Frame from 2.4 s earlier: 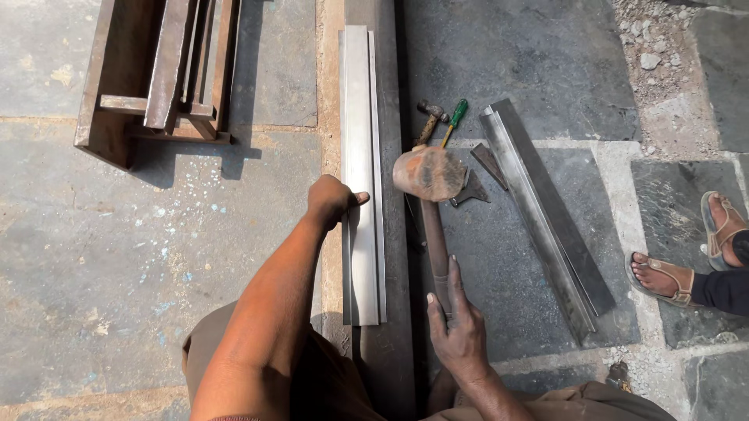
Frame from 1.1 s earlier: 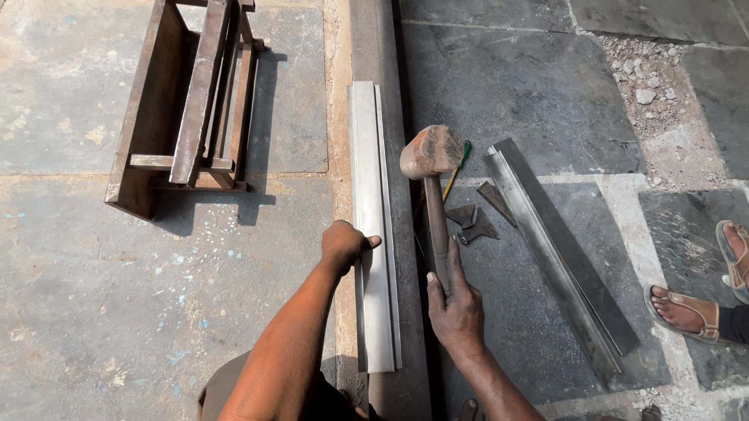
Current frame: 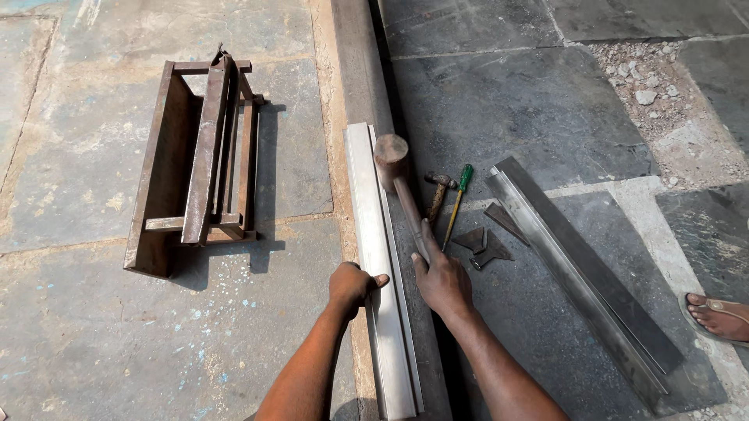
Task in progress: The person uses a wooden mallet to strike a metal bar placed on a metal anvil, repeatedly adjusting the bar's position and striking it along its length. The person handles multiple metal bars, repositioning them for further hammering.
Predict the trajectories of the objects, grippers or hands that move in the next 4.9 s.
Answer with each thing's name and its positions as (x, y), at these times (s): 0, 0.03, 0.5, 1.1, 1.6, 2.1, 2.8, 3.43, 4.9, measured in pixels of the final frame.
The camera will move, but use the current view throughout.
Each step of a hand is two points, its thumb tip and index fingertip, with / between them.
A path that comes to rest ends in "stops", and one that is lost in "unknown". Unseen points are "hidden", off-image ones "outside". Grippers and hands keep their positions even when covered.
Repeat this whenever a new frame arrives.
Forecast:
wooden mallet: (399, 181) (401, 177) (412, 124) (398, 117) (412, 66) (414, 132) (474, 242) (609, 269) (615, 242)
shiny silver metal channel bar: (380, 263) (382, 262) (386, 258) (385, 253) (387, 251) (391, 246) (413, 234) (433, 249) hidden
left hand: (388, 279)/(367, 286) (389, 279)/(367, 285) (393, 276)/(374, 280) (396, 273)/(375, 279) (398, 276)/(378, 281) (405, 272)/(383, 278) (426, 258)/(383, 249) (437, 266)/(409, 236) unknown
right hand: (418, 263)/(435, 223) (417, 256)/(435, 219) (418, 216)/(436, 185) (408, 189)/(425, 160) (410, 157)/(430, 127) (420, 194)/(436, 166) (520, 324)/(523, 276) (632, 339)/(614, 323) (608, 290)/(603, 291)

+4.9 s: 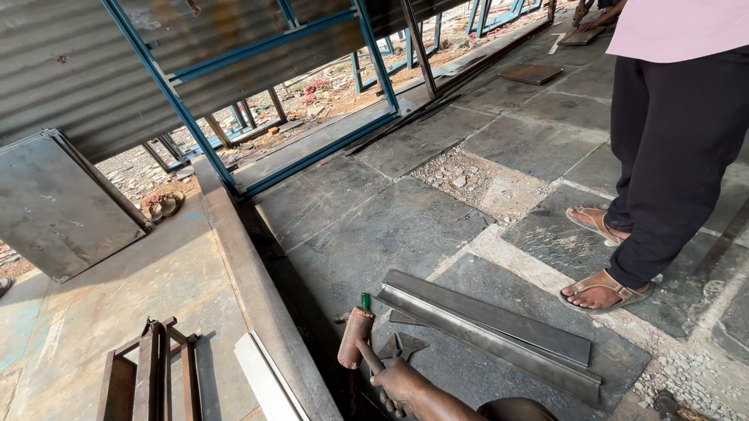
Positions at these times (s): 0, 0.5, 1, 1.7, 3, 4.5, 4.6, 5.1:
wooden mallet: (360, 344) (373, 348) (379, 351) (346, 322) (264, 262) (276, 294) (274, 283) (271, 263)
shiny silver metal channel bar: hidden hidden (308, 404) (317, 420) (320, 392) (324, 393) stops
right hand: (373, 380)/(376, 382) (383, 383)/(389, 388) (389, 387)/(397, 392) (382, 392)/(391, 363) (292, 308)/(293, 286) (302, 325)/(301, 304) (305, 324)/(305, 302) (302, 309)/(301, 286)

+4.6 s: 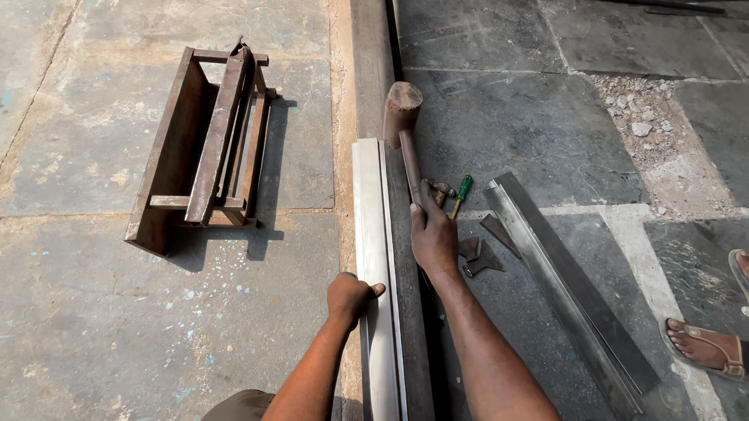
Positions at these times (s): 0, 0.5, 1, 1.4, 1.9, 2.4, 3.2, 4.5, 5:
wooden mallet: (405, 133) (412, 103) (412, 139) (417, 132) (409, 169) (425, 159) (487, 121) (435, 197) (459, 197)
shiny silver metal channel bar: (377, 271) (378, 269) (376, 268) (377, 272) (376, 273) (380, 281) (386, 272) (394, 273) (399, 270)
left hand: (384, 288)/(361, 297) (386, 285)/(362, 292) (385, 285)/(363, 294) (385, 288)/(365, 297) (385, 287)/(365, 300) (387, 290)/(367, 303) (393, 288)/(370, 303) (400, 281)/(373, 286) (407, 280)/(378, 287)
right hand: (411, 206)/(423, 180) (412, 182)/(426, 155) (413, 208)/(425, 183) (419, 212)/(432, 184) (419, 234)/(432, 206) (429, 249)/(443, 219) (477, 243)/(497, 210) (451, 278)/(465, 242) (476, 293)/(486, 259)

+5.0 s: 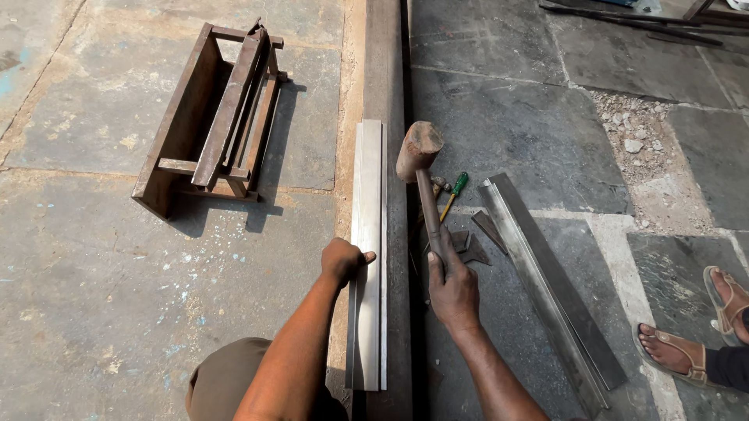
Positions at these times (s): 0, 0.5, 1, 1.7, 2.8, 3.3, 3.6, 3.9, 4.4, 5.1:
wooden mallet: (423, 174) (425, 198) (426, 211) (430, 232) (458, 274) (438, 325) (457, 352) (489, 354) (464, 375) (447, 324)
shiny silver metal channel bar: (369, 246) (373, 247) (375, 240) (377, 225) (390, 202) (390, 204) (391, 207) (394, 212) (395, 210) (406, 218)
left hand: (374, 254)/(348, 259) (378, 256)/(354, 262) (379, 248)/(354, 252) (381, 232)/(360, 239) (391, 210)/(372, 217) (392, 212)/(373, 220) (396, 213)/(378, 222) (397, 214)/(374, 221) (401, 215)/(382, 221) (411, 221)/(388, 222)
right hand: (429, 262)/(443, 234) (432, 286)/(451, 250) (439, 300)/(454, 268) (451, 327)/(465, 291) (481, 369)/(493, 337) (484, 412)/(489, 370) outside/(506, 392) outside/(523, 404) outside/(513, 411) (484, 414)/(493, 413)

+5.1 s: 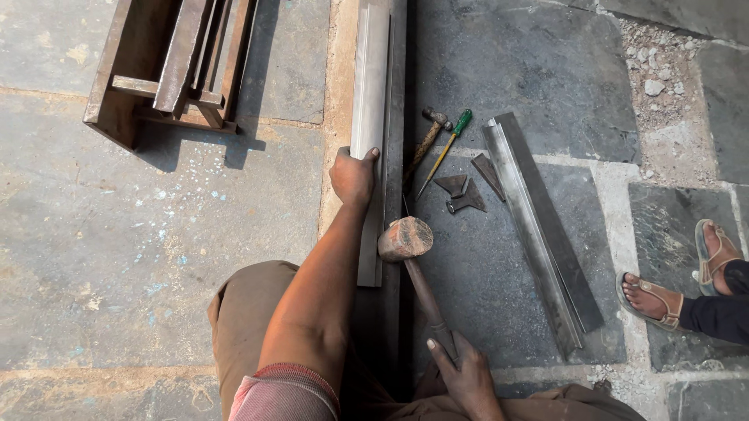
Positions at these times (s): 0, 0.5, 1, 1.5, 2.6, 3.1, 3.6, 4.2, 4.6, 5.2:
wooden mallet: (412, 260) (416, 287) (400, 259) (431, 281) hidden (460, 294) stops
shiny silver metal channel bar: (370, 146) (368, 153) (380, 165) (400, 201) outside outside outside hidden hidden hidden
grey metal channel bar: hidden hidden hidden hidden hidden hidden hidden hidden (554, 252) (560, 226)
grey metal channel bar: (532, 235) (532, 235) (532, 235) (532, 235) (532, 235) (532, 235) (532, 235) (532, 235) (528, 232) (591, 312)
left hand: (376, 150)/(352, 151) (374, 155)/(354, 156) (394, 184)/(346, 150) (356, 217)/(350, 181) outside (572, 416)/(589, 374) (482, 369)/(472, 327) (474, 318)/(466, 281) (466, 309)/(455, 282) (471, 314)/(458, 292)
right hand: (434, 343)/(444, 343) (431, 356)/(441, 358) (422, 366)/(438, 362) (433, 378)/(455, 364) outside outside outside (569, 332)/(598, 322) (515, 330)/(532, 328) (552, 325)/(593, 314)

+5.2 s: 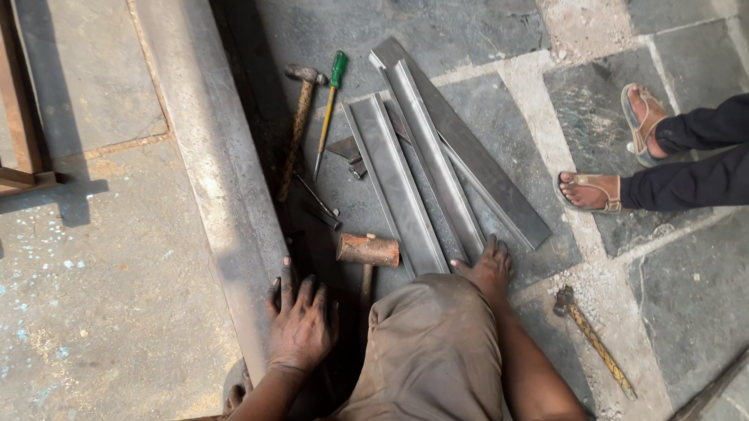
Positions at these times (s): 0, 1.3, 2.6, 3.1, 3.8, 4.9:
wooden mallet: (367, 262) (367, 262) (394, 258) (408, 206) (332, 316) (384, 296)
grey metal channel bar: (438, 161) (250, 232) (252, 193) (256, 204) (273, 177) (287, 209)
left hand: (333, 305)/(320, 284) (345, 299)/(336, 285) (275, 262)/(231, 237) (300, 303)/(264, 301) (324, 307)/(301, 314) (330, 310)/(309, 315)
right hand: (456, 264)/(492, 239) (262, 330)/(326, 273) (379, 315)/(385, 312) (413, 347)/(419, 314) outside/(439, 404) outside

